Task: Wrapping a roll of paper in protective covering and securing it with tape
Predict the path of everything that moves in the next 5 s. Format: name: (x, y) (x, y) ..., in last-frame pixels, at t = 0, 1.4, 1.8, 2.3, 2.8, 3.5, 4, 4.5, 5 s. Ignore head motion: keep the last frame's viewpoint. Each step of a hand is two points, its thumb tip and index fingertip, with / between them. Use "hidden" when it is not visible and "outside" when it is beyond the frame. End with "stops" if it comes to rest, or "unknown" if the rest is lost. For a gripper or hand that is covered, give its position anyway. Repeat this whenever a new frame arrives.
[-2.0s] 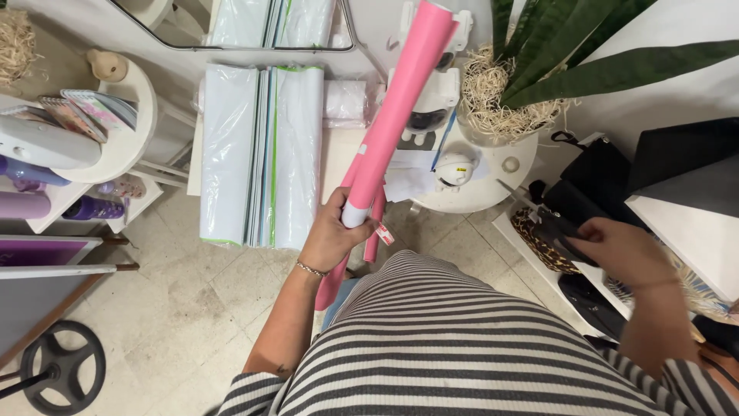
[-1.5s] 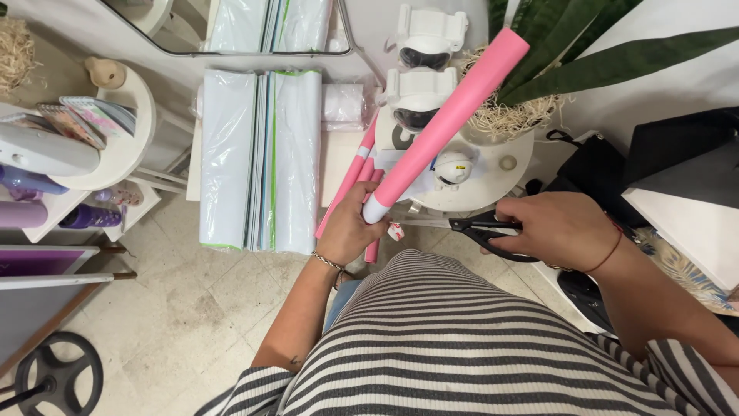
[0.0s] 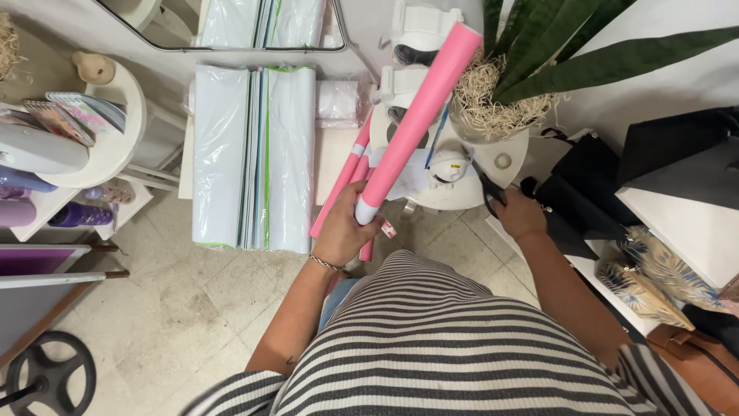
pink paper roll with white band: (366, 210) (358, 215) (352, 210) (348, 206) (339, 210) (345, 219) (344, 223) (347, 233) (322, 241)
small tape roll with red and white core: (388, 229) (466, 221) hidden hidden hidden hidden hidden hidden (406, 210)
left hand: (381, 224)/(369, 188) (374, 219)/(356, 180) (369, 211)/(348, 174) (355, 219)/(336, 182) (347, 223)/(321, 189) (358, 241)/(343, 200) (369, 251)/(358, 202) (359, 257)/(337, 208) (331, 279)/(329, 248)
right hand: (492, 197)/(502, 200) (464, 208)/(465, 214) (462, 201)/(467, 224) (394, 231)/(379, 224) (365, 236)/(363, 227) (362, 229)/(362, 227) (354, 227)/(358, 228) (352, 237)/(346, 225) (324, 247)/(318, 234)

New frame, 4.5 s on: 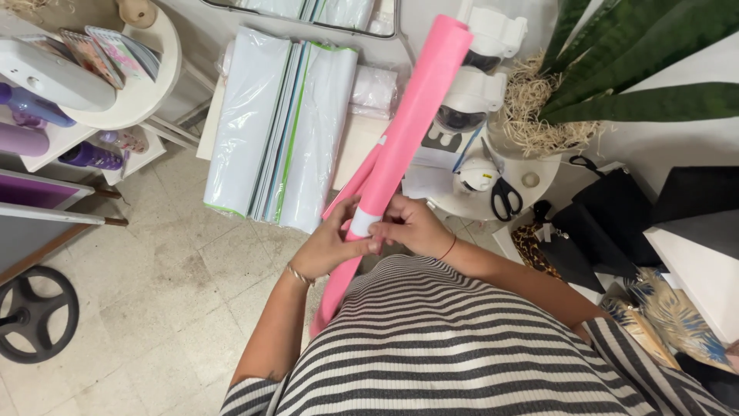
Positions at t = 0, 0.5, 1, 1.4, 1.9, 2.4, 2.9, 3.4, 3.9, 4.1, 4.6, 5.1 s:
pink paper roll with white band: (365, 222) (336, 226) (333, 157) (371, 164) (368, 155) (385, 155) (394, 154) (400, 155) (397, 150) (394, 148) stops
left hand: (377, 248)/(360, 195) (340, 264)/(343, 234) (309, 222)/(297, 215) (342, 214)/(334, 207) (351, 206)/(344, 203) (361, 208)/(354, 192) (361, 213)/(359, 190) (321, 215)/(319, 206) (356, 210)/(346, 191) (342, 205)/(337, 189) (296, 186)/(289, 181) (299, 186)/(300, 182)
right hand: (371, 227)/(368, 214) (339, 232)/(334, 218) (329, 153)/(331, 154) (330, 225)/(334, 225) (371, 213)/(375, 216) (370, 222)/(376, 223) (364, 242)/(370, 243) (387, 245)/(403, 242) (384, 196)/(398, 205) (387, 207)/(407, 213) (320, 191)/(321, 187) (313, 179)/(315, 182)

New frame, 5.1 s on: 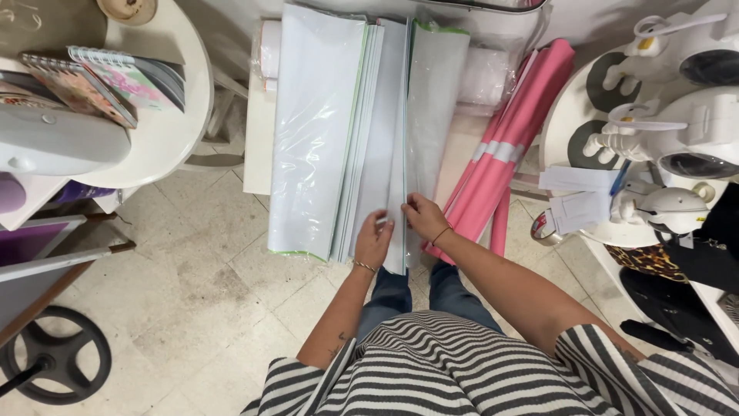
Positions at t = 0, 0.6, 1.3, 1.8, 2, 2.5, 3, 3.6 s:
left hand: (393, 219)/(386, 210) (370, 210)/(349, 198) (393, 217)/(394, 215) (407, 222)/(398, 214) (406, 224)/(394, 214) (397, 217)/(395, 216) (394, 221)/(395, 217) (408, 224)/(405, 217)
right hand: (403, 205)/(402, 206) (419, 212)/(418, 211) (405, 207)/(407, 201) (415, 208)/(413, 203) (414, 209)/(411, 204) (408, 209)/(411, 205) (414, 213)/(415, 204) (414, 215)/(414, 206)

